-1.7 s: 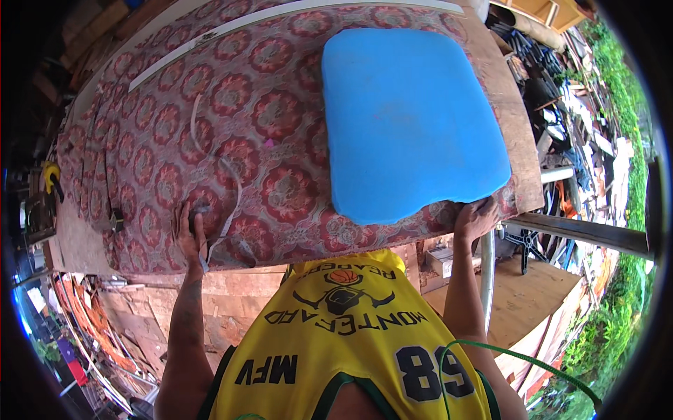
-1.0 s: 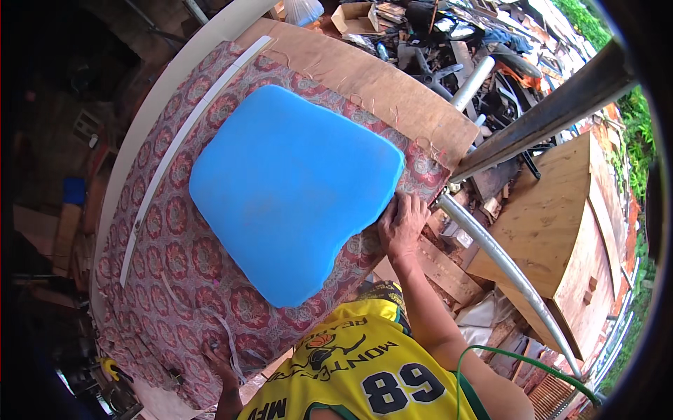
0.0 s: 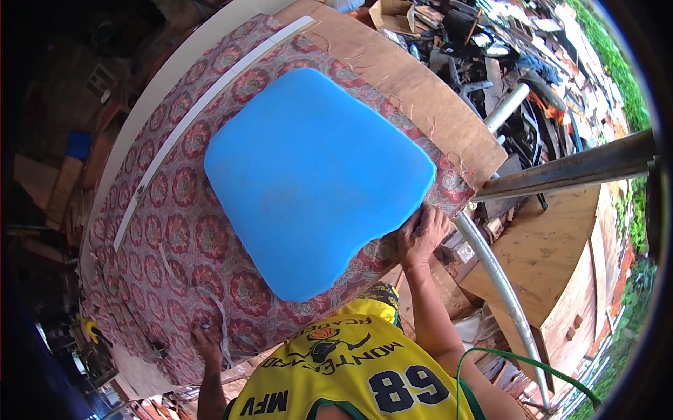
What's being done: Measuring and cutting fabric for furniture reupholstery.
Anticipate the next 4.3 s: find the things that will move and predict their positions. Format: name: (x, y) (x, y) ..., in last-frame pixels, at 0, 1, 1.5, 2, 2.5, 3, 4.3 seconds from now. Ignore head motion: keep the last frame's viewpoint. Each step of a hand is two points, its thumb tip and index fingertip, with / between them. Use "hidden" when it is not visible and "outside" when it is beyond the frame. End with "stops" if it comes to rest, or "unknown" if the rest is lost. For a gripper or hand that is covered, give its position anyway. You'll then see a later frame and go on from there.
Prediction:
blue foam seat cushion: (313, 181) (313, 181) (306, 177) (203, 201) (150, 294) (143, 283) (143, 283)
left hand: (201, 330)/(193, 322) (229, 268)/(237, 254) (261, 240)/(275, 232) (196, 278)/(195, 258) (174, 318)/(172, 313) (249, 404)/(249, 399) (142, 396)/(142, 397)
right hand: (418, 212)/(422, 202) (433, 199)/(437, 190) (435, 192)/(438, 182) (436, 183)/(443, 169) (376, 178)/(390, 161) (180, 325)/(172, 315) (153, 366)/(150, 360)

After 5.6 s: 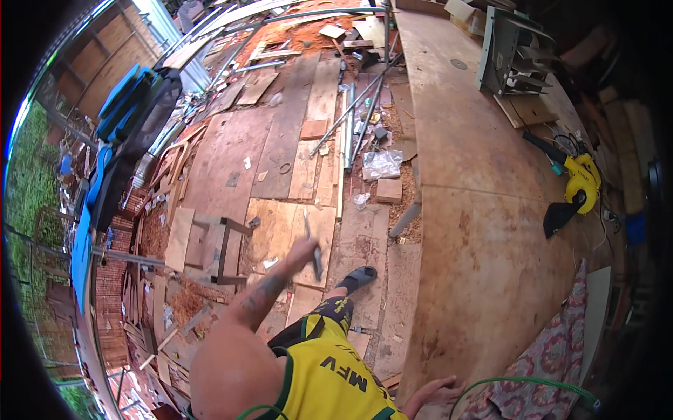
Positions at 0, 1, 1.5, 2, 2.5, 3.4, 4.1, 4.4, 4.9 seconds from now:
large metal scissors: (313, 250) (434, 345) (482, 376) (479, 373) (480, 373) (477, 372) (479, 360) outside outside
left hand: (322, 241)/(322, 249) (438, 376)/(442, 364) (373, 327)/(368, 329) (363, 305)/(349, 309) (362, 310)/(352, 313) (367, 314)/(354, 320) (347, 344)/(347, 338) (326, 339)/(327, 337) outside
right hand: (456, 379)/(465, 386) (404, 385)/(421, 376) (468, 380)/(479, 381) (467, 380)/(478, 381) (469, 379)/(479, 379) (467, 378)/(478, 378) (463, 361)/(473, 362) (425, 418)/(445, 411) outside

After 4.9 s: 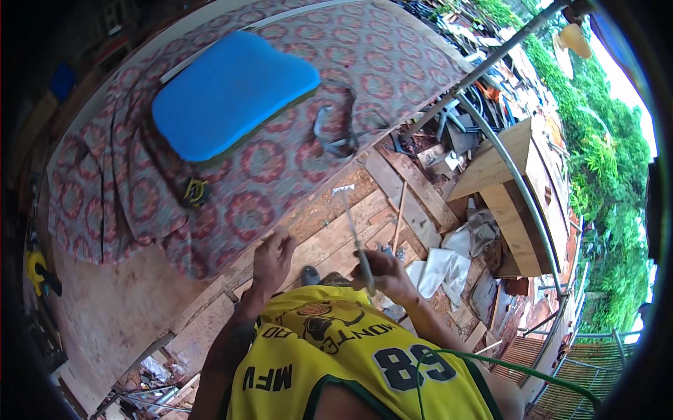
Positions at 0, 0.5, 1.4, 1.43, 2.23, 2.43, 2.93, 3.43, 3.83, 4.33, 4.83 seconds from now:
large metal scissors: (359, 248) (439, 205) (450, 142) (450, 141) (425, 106) (427, 104) (415, 110) (426, 110) (398, 90) (328, 115) (350, 152)
grey flexible measuring tape: (336, 128) (336, 128) (336, 128) (336, 128) (336, 128) (336, 128) (336, 128) (293, 167) (344, 124) (59, 328) (115, 290)
small pink chalk: hidden (348, 69) (348, 69) (348, 69) (350, 80) (350, 83) (351, 90) hidden hidden hidden hidden
left hand: (294, 242)/(289, 240) (381, 147)/(381, 127) (353, 85)/(355, 73) (358, 77)/(360, 67) (355, 89)/(346, 84) (353, 92)/(345, 88) (351, 95)/(344, 90) (289, 149)/(284, 149) (334, 87)/(333, 93) unknown
right hand: (358, 281)/(354, 257) (433, 216)/(429, 212) (454, 150)/(446, 155) (455, 148)/(446, 154) (435, 111)/(421, 119) (436, 108)/(422, 115) (424, 115)/(411, 126) (433, 116)/(421, 123) (405, 91)/(391, 99) (334, 115)/(321, 125) (349, 161)/(345, 170)

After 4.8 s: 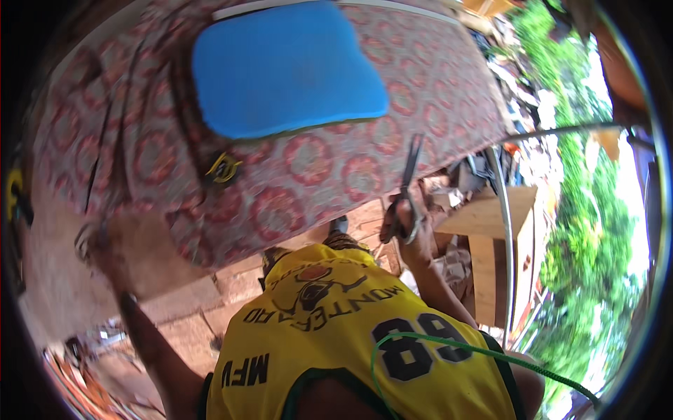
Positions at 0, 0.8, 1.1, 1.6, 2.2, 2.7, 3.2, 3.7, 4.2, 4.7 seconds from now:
large metal scissors: (405, 191) (470, 199) (469, 199) (458, 183) (456, 177) (453, 182) (451, 170) (447, 161) (457, 155) (453, 157)
grey flexible measuring tape: (86, 241) (110, 261) stops
red floral patterned fabric: (294, 147) (294, 147) (294, 147) (294, 147) (294, 147) (294, 147) (374, 132) (376, 131) (371, 130) (377, 126)
left hand: (104, 240)/(97, 233) (426, 167)/(426, 159) (432, 161)/(433, 155) (435, 158)/(434, 153) (439, 161)/(446, 155) (439, 162)/(446, 156) (439, 164)/(445, 158) (442, 167)/(445, 158) (435, 171)/(436, 161) (440, 183)/(446, 176)
right hand: (405, 203)/(391, 204) (474, 211)/(460, 210) (474, 210)/(461, 209) (462, 191)/(454, 197) (458, 184)/(451, 190) (454, 190)/(450, 193) (449, 179)/(446, 182) (447, 169)/(442, 174) (459, 161)/(454, 169) (455, 165)/(452, 172)

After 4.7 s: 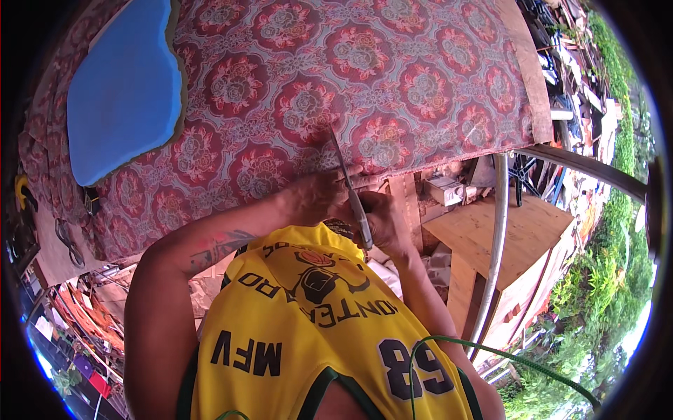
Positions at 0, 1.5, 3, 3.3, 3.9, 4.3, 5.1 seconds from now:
large metal scissors: (350, 189) (339, 143) (333, 140) (340, 140) (325, 146) (329, 143) (336, 141)
red floral patterned fabric: (258, 118) (255, 97) (256, 74) (272, 64) (313, 44) (311, 45) (289, 53)
left hand: (346, 215)/(366, 204) (350, 203)/(360, 194) (347, 199)/(351, 195) (350, 203)/(350, 198) (343, 204)/(342, 196) (344, 205)/(341, 197) (343, 196)/(343, 193)
right hand: (335, 210)/(346, 213) (320, 158)/(330, 162) (315, 156)/(326, 162) (323, 157)/(332, 166) (312, 159)/(320, 159) (312, 161)/(324, 161) (316, 153)/(326, 165)

